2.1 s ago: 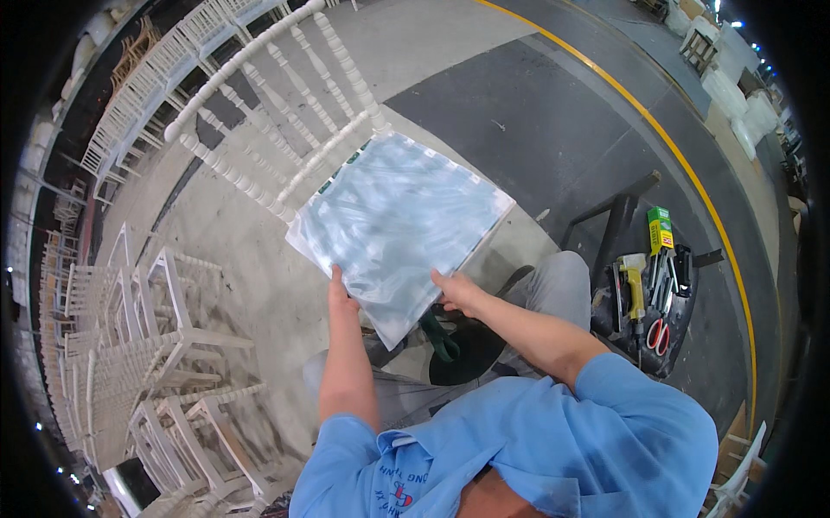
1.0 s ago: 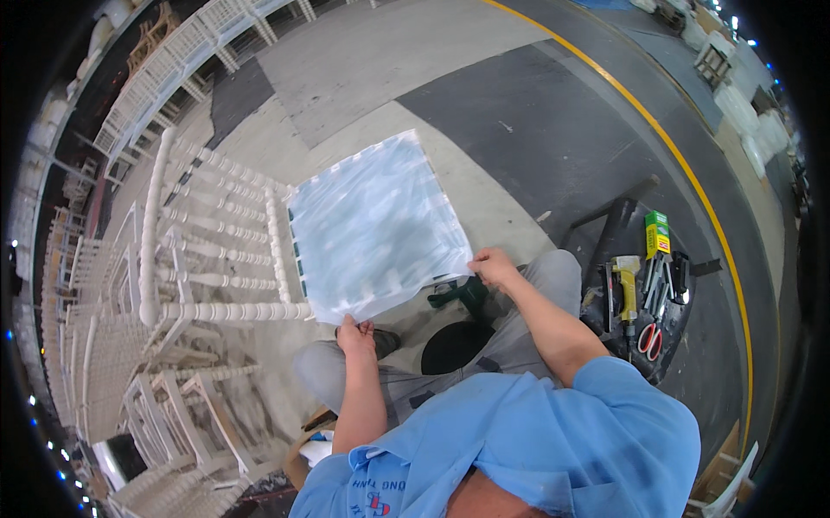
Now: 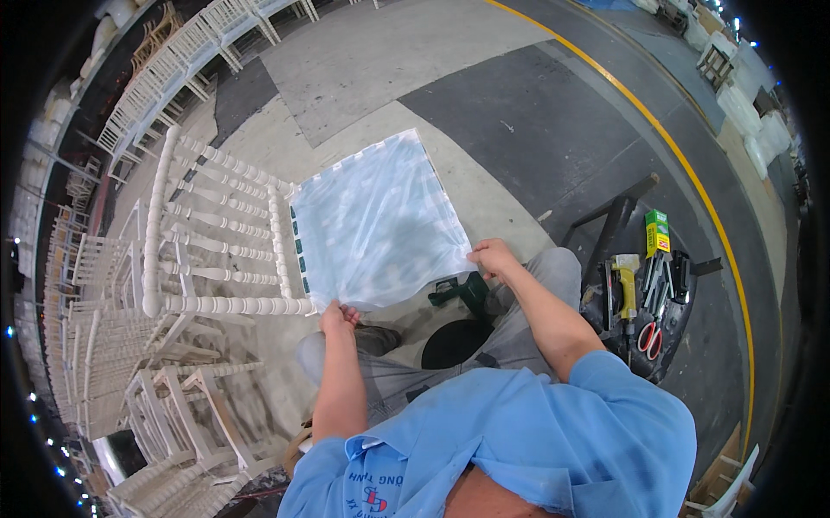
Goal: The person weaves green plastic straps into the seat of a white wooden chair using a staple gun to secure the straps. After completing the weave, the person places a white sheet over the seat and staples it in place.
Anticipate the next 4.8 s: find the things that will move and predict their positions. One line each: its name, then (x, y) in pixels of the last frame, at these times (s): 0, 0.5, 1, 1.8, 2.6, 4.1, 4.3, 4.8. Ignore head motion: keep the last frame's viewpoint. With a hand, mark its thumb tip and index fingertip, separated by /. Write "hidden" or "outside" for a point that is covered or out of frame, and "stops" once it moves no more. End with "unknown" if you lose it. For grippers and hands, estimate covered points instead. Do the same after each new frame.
yellow and gray staple gun: (625, 284) (625, 284) (625, 284) (625, 284) (625, 284) (626, 284) (626, 283) (536, 221)
left hand: (334, 295)/(339, 300) (315, 282)/(322, 277) (315, 286)/(320, 276) (318, 291)/(326, 286) (320, 293)/(328, 294) (459, 295)/(466, 267) stops
right hand: (465, 255)/(469, 255) (466, 243)/(467, 245) (465, 248)/(469, 248) (466, 260)/(467, 256) (468, 261)/(470, 257) (623, 291)/(638, 285) (621, 293)/(634, 283) (531, 239)/(530, 223)

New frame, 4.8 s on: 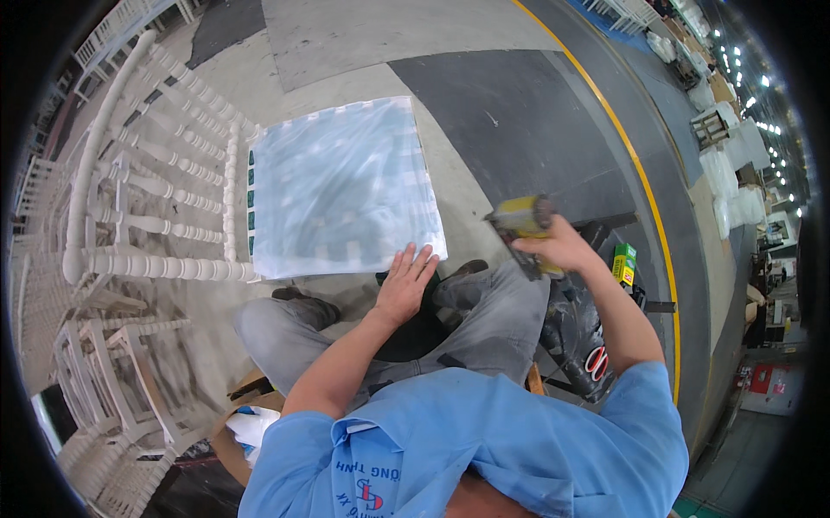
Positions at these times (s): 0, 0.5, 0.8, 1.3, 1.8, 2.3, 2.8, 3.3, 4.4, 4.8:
white wooden spindle-back chair: (243, 197) (243, 197) (243, 197) (232, 202) (253, 156) (291, 145) (285, 148) (287, 142) stops
thin white fabric sheet: (345, 192) (342, 193) (341, 193) (336, 193) (350, 186) (371, 209) (363, 207) (363, 207) (361, 204) (357, 204)
yellow and gray staple gun: (527, 231) (466, 244) (472, 238) (550, 257) (578, 316) (560, 305) (531, 288) (539, 294) (361, 280) (348, 278)
left hand: (416, 282)/(436, 256) (419, 285)/(438, 257) (415, 280)/(427, 252) (285, 248)/(301, 248) (279, 218)/(291, 217) (271, 229)/(287, 236) (344, 277)/(340, 302) (341, 276)/(343, 284) stops
right hand: (517, 247)/(516, 229) (476, 262)/(458, 242) (476, 258)/(469, 230) (536, 259)/(532, 254) (554, 318)/(552, 309) (545, 314)/(548, 301) (520, 295)/(523, 277) (526, 300)/(527, 284) (388, 291)/(353, 268) (375, 286)/(341, 270)

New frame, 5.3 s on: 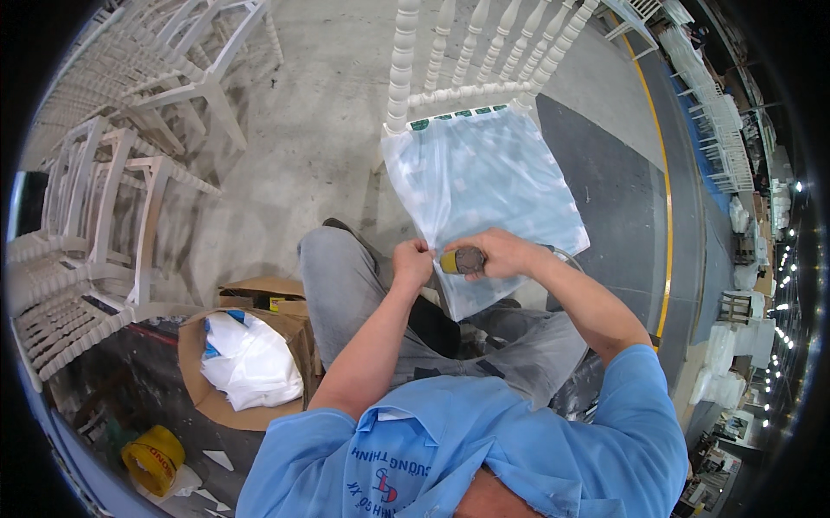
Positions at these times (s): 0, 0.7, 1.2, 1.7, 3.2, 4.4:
yellow and gray staple gun: (464, 260) (529, 262) (533, 265) (529, 267) (453, 208) (471, 166)
left hand: (432, 253)/(431, 254) (429, 211)/(423, 217) (422, 187)/(419, 189) (414, 150)/(412, 147) (422, 194)/(416, 199) (408, 158)/(400, 163)
right hand: (471, 279)/(447, 249) (521, 286)/(513, 243) (524, 289)/(519, 246) (521, 292)/(517, 250) (460, 230)/(438, 199) (476, 192)/(454, 158)

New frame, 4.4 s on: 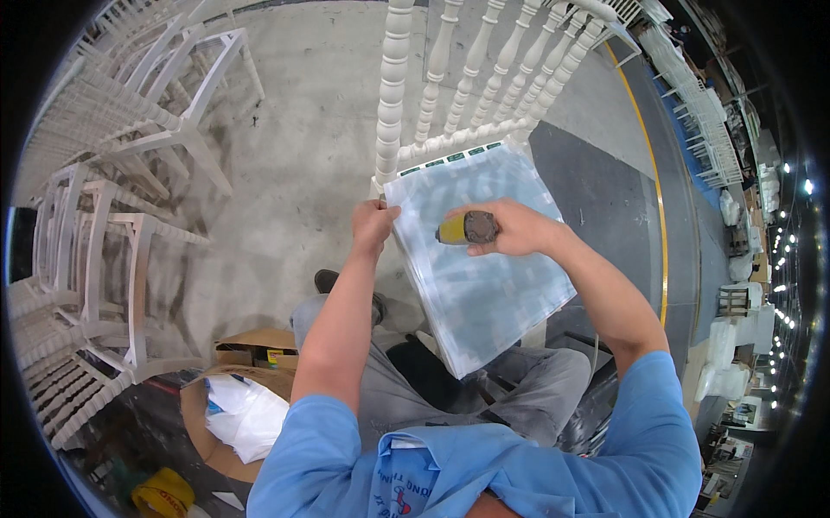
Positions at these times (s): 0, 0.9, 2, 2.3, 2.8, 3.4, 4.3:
yellow and gray staple gun: (469, 229) (458, 218) (490, 222) (490, 222) (497, 217) (494, 217) (436, 193)
right hand: (475, 254)/(451, 218) (449, 232)/(447, 220) (409, 204)/(401, 199) (407, 199)/(407, 195) (510, 224)/(521, 209) (500, 226)/(502, 205) (432, 212)/(426, 187)

